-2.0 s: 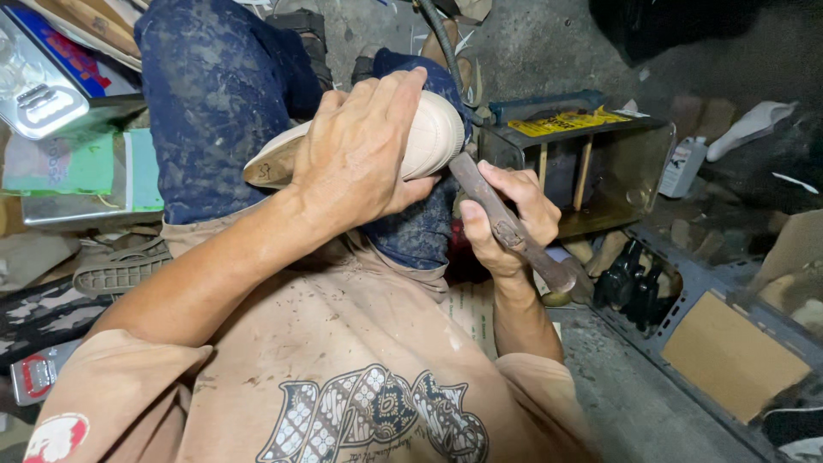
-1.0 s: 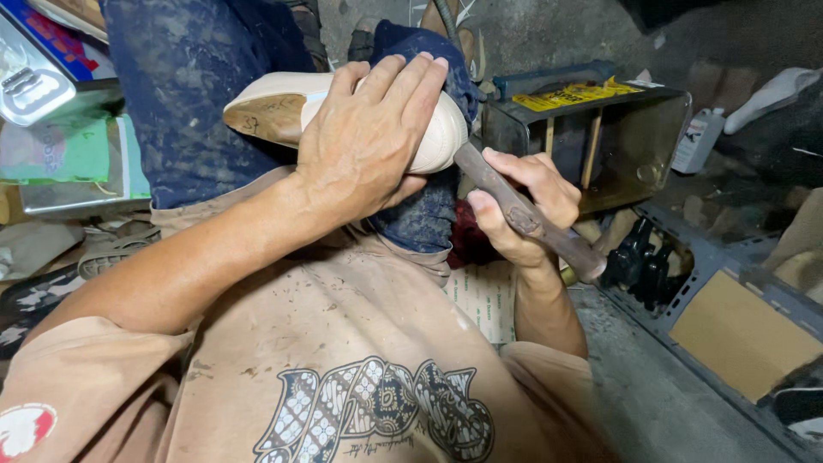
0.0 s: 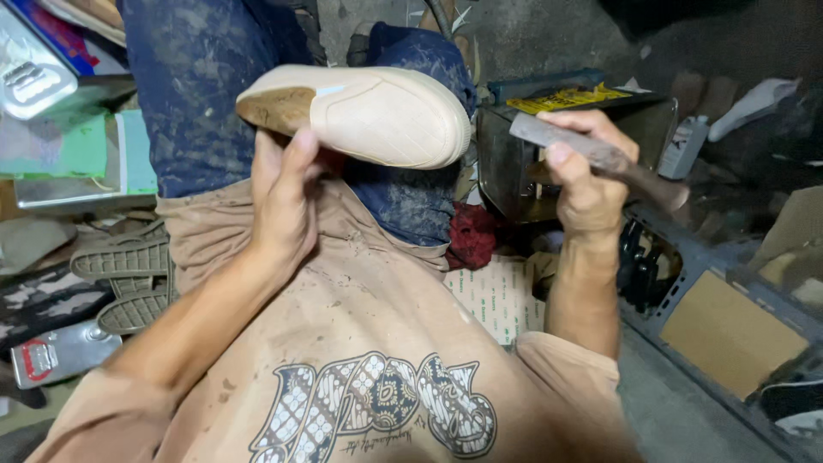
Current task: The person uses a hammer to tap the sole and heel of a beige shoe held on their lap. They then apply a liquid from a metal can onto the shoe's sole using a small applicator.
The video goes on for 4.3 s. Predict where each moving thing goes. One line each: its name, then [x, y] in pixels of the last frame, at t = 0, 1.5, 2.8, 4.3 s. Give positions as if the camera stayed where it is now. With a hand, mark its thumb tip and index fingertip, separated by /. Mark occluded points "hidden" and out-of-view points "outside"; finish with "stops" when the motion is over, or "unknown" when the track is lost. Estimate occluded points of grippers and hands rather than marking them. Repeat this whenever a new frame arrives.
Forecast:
beige slip-on shoe on a wooden last: [354, 116] [369, 86] [364, 83] [374, 106]
cobbler's hammer: [598, 157] [514, 182] [494, 199] [490, 185]
left hand: [317, 147]/[290, 130] [384, 87]/[308, 58] [387, 102]/[331, 67] [396, 134]/[349, 88]
right hand: [554, 160]/[543, 128] [459, 189]/[454, 169] [443, 190]/[452, 162] [437, 179]/[438, 153]

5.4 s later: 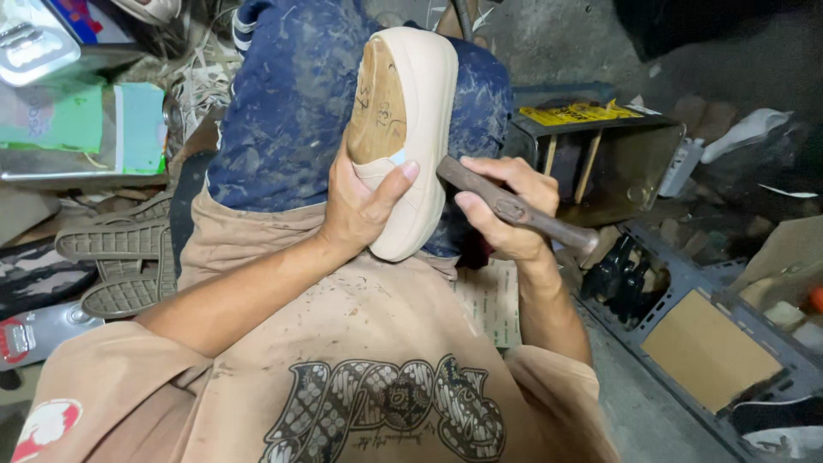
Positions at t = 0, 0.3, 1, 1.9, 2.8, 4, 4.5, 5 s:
beige slip-on shoe on a wooden last: [404, 141] [403, 137] [406, 174] [409, 163] [417, 151] [416, 168] [463, 123] [448, 118]
cobbler's hammer: [511, 208] [508, 188] [499, 229] [512, 190] [530, 169] [549, 67] [592, 221] [582, 203]
left hand: [417, 171]/[381, 123] [416, 170]/[383, 124] [414, 141]/[390, 69] [413, 138]/[392, 74] [419, 149]/[397, 85] [427, 179]/[411, 100] [486, 116]/[472, 109] [477, 130]/[465, 137]
right hand: [459, 198]/[465, 163] [451, 183]/[455, 159] [458, 223]/[464, 195] [459, 186]/[462, 160] [473, 156]/[483, 128] [485, 119]/[479, 103] [532, 199]/[548, 157] [514, 189]/[519, 164]

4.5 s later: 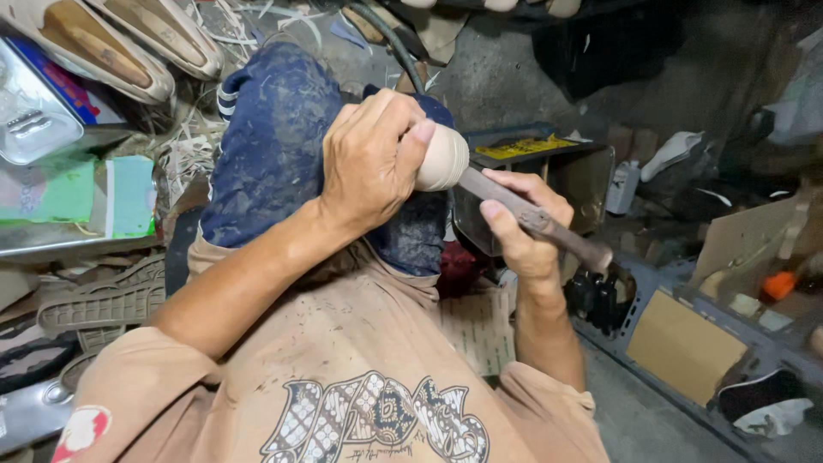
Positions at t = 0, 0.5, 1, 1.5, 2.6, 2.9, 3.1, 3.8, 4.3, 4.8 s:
beige slip-on shoe on a wooden last: [418, 152] [407, 150] [402, 148] [393, 137] [374, 163] [370, 161] [370, 157] [370, 157] [369, 157] [374, 167]
cobbler's hammer: [534, 219] [523, 205] [526, 230] [523, 222] [500, 253] [488, 262] [490, 259] [486, 196] [481, 208] [486, 138]
left hand: [434, 143]/[424, 141] [429, 155]/[422, 164] [429, 173]/[423, 178] [438, 173]/[424, 182] [405, 236]/[406, 233] [400, 232]/[401, 230] [402, 230]/[402, 230] [399, 231]/[398, 231] [401, 237]/[400, 233] [412, 275]/[397, 242]
right hand: [483, 208]/[490, 174] [468, 202]/[469, 182] [472, 219]/[479, 190] [469, 212]/[474, 186] [452, 252]/[455, 220] [444, 256]/[449, 225] [444, 253]/[450, 224] [441, 217]/[434, 202] [435, 223]/[428, 205] [484, 156]/[477, 165]

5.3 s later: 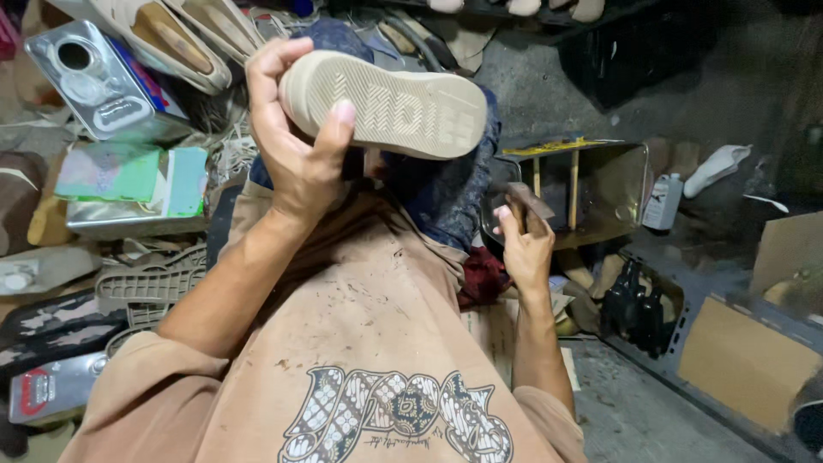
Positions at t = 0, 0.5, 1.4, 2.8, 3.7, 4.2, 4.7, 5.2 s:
beige slip-on shoe on a wooden last: [383, 109] [410, 192] [387, 169] [398, 122] [399, 106] [393, 104] [398, 106] [421, 134]
cobbler's hammer: [525, 206] [584, 185] [541, 90] [482, 93] [544, 130] [560, 159] [548, 216] [558, 179]
left hand: [349, 115]/[310, 56] [394, 222]/[397, 150] [385, 204]/[359, 142] [399, 144]/[370, 98] [385, 110]/[367, 87] [372, 99]/[354, 94] [375, 91]/[374, 103] [409, 184]/[395, 116]
right hand: [509, 216]/[511, 202] [558, 204]/[560, 186] [510, 110]/[497, 140] [489, 111]/[473, 121] [494, 148]/[486, 188] [502, 174]/[491, 185] [498, 212]/[505, 208] [527, 188]/[531, 174]

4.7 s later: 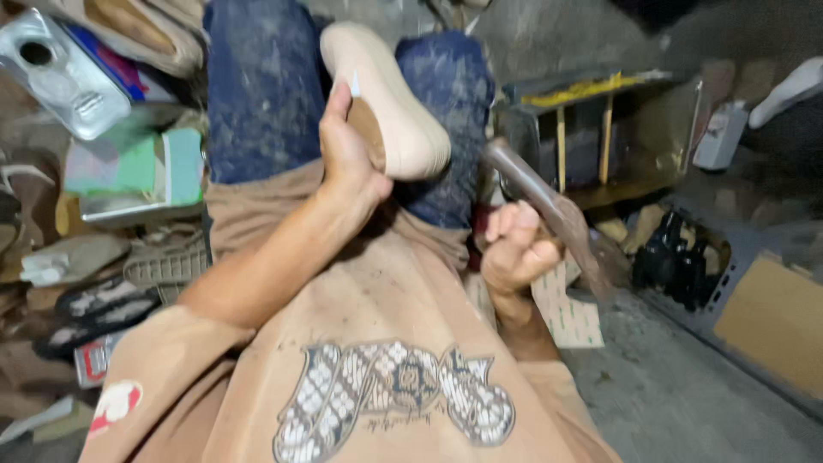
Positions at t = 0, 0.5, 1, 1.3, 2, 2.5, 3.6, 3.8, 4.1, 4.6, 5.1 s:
beige slip-on shoe on a wooden last: [383, 103] [399, 147] [398, 145] [383, 145] [376, 159] [383, 131] [375, 95] [381, 82] [388, 84] [370, 129] [358, 97]
cobbler's hammer: [559, 219] [566, 182] [476, 195] [579, 146] [492, 140] [528, 151] [495, 158] [552, 184] [464, 237] [457, 222] [459, 213]
left hand: [352, 93]/[359, 99] [392, 203]/[367, 131] [395, 182]/[386, 114] [385, 138]/[354, 76] [378, 134]/[347, 77] [390, 169]/[352, 120] [369, 115]/[341, 93] [375, 97]/[341, 80] [375, 85]/[344, 71] [323, 82]/[386, 72] [308, 60]/[385, 66]
right hand: [501, 216]/[510, 210] [530, 194]/[535, 177] [469, 192]/[481, 175] [547, 160]/[534, 156] [469, 160]/[458, 173] [496, 167]/[485, 185] [489, 179]/[496, 178] [505, 198]/[494, 209] [463, 236]/[463, 228] [444, 235]/[445, 269] [449, 229]/[451, 257]

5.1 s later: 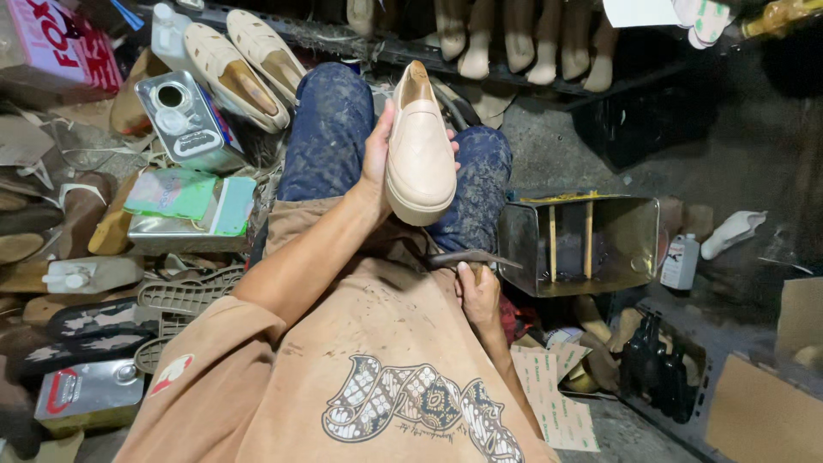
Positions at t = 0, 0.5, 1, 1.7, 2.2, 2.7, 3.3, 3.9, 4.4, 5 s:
beige slip-on shoe on a wooden last: [419, 144] [417, 151] [427, 179] [438, 160] [436, 162] [437, 158] [436, 155] [436, 157] [436, 159] [435, 151]
cobbler's hammer: [473, 257] [473, 260] [541, 253] [546, 207] [526, 159] [511, 211] [495, 228] [523, 186] [533, 180] [553, 144]
left hand: [393, 112]/[442, 128] [391, 113]/[443, 130] [421, 236]/[423, 235] [433, 191]/[434, 171] [433, 199]/[435, 176] [443, 199]/[431, 163] [441, 183]/[424, 149] [442, 183]/[425, 149] [445, 192]/[431, 153] [451, 187]/[437, 155]
right hand: [464, 269]/[462, 296] [465, 270]/[463, 298] [518, 258]/[507, 289] [523, 217]/[523, 205] [505, 176]/[513, 159] [492, 222]/[500, 207] [475, 232]/[488, 222] [504, 198]/[515, 186] [519, 190]/[529, 179] [518, 160]/[525, 146]

